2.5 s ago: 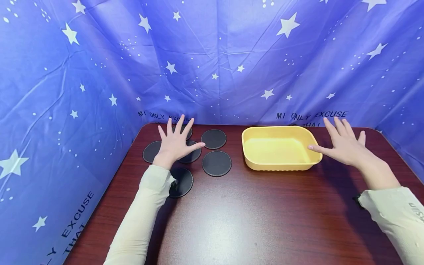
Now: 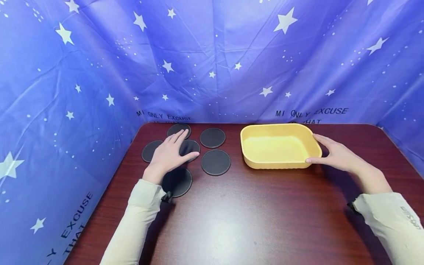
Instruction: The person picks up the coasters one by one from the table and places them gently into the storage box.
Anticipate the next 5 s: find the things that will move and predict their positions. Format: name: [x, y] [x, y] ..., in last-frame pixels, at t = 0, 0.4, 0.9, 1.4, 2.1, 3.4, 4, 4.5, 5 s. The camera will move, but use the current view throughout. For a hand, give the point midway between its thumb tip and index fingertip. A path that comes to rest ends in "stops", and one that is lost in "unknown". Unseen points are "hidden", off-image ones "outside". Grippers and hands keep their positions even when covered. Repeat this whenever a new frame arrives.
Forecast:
left hand: [195, 142] [194, 147] [188, 155] [181, 162] [175, 169] [166, 178] [168, 181] [173, 182] [176, 183]

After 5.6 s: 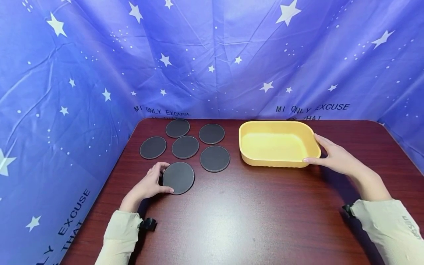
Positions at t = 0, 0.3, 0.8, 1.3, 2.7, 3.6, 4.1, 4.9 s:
round black coaster: [178, 178] [176, 177] [177, 174] [177, 173] [190, 159] [204, 152] [213, 150] [225, 146]
left hand: [172, 179] [170, 176] [169, 170] [167, 168] [180, 155] [194, 147] [203, 144] [215, 141]

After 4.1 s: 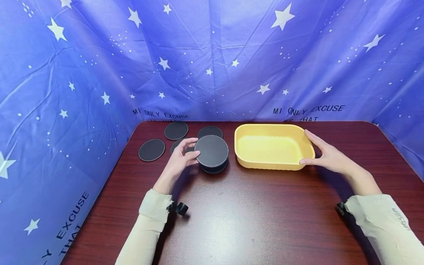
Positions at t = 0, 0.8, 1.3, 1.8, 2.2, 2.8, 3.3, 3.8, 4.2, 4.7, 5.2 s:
round black coaster: [211, 151] [224, 147] [234, 145] [245, 144] [253, 143] [262, 141] [270, 142] [276, 144] [279, 147] [279, 151] [279, 151]
left hand: [201, 146] [213, 142] [223, 140] [235, 139] [243, 138] [251, 136] [260, 137] [268, 137] [271, 139] [273, 144] [272, 144]

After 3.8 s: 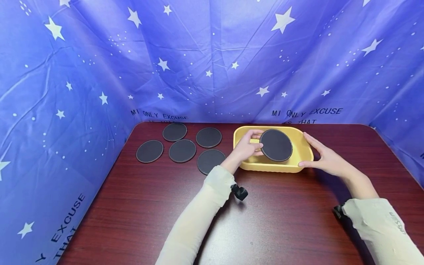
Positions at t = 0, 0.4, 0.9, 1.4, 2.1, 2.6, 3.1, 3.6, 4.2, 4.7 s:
round black coaster: [276, 146] [278, 149] [278, 153] [278, 154] stops
left hand: [267, 139] [270, 141] [272, 146] [271, 146] [272, 148] [271, 146] [273, 143] [275, 142] [276, 141] [270, 142]

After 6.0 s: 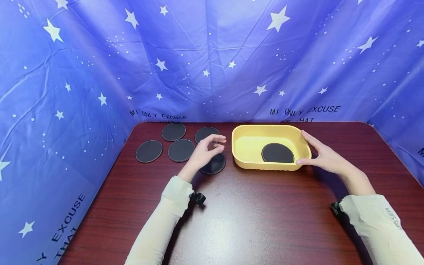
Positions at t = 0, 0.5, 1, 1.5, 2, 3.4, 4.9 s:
left hand: [227, 143] [205, 143] [182, 142] [162, 143] [145, 147] [148, 153] [138, 153]

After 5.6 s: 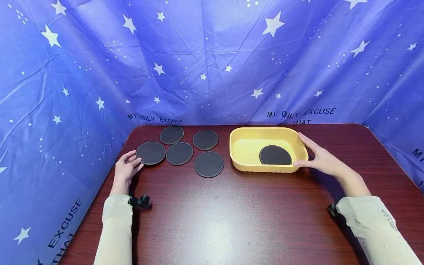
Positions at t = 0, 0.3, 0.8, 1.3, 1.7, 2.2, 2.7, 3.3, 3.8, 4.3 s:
round black coaster: [150, 153] [154, 153] [160, 152] [166, 151] [170, 151] [178, 151] [184, 150] [191, 147] [201, 143] [210, 141]
left hand: [140, 155] [143, 155] [149, 154] [155, 153] [159, 152] [166, 152] [172, 150] [180, 147] [189, 143] [198, 140]

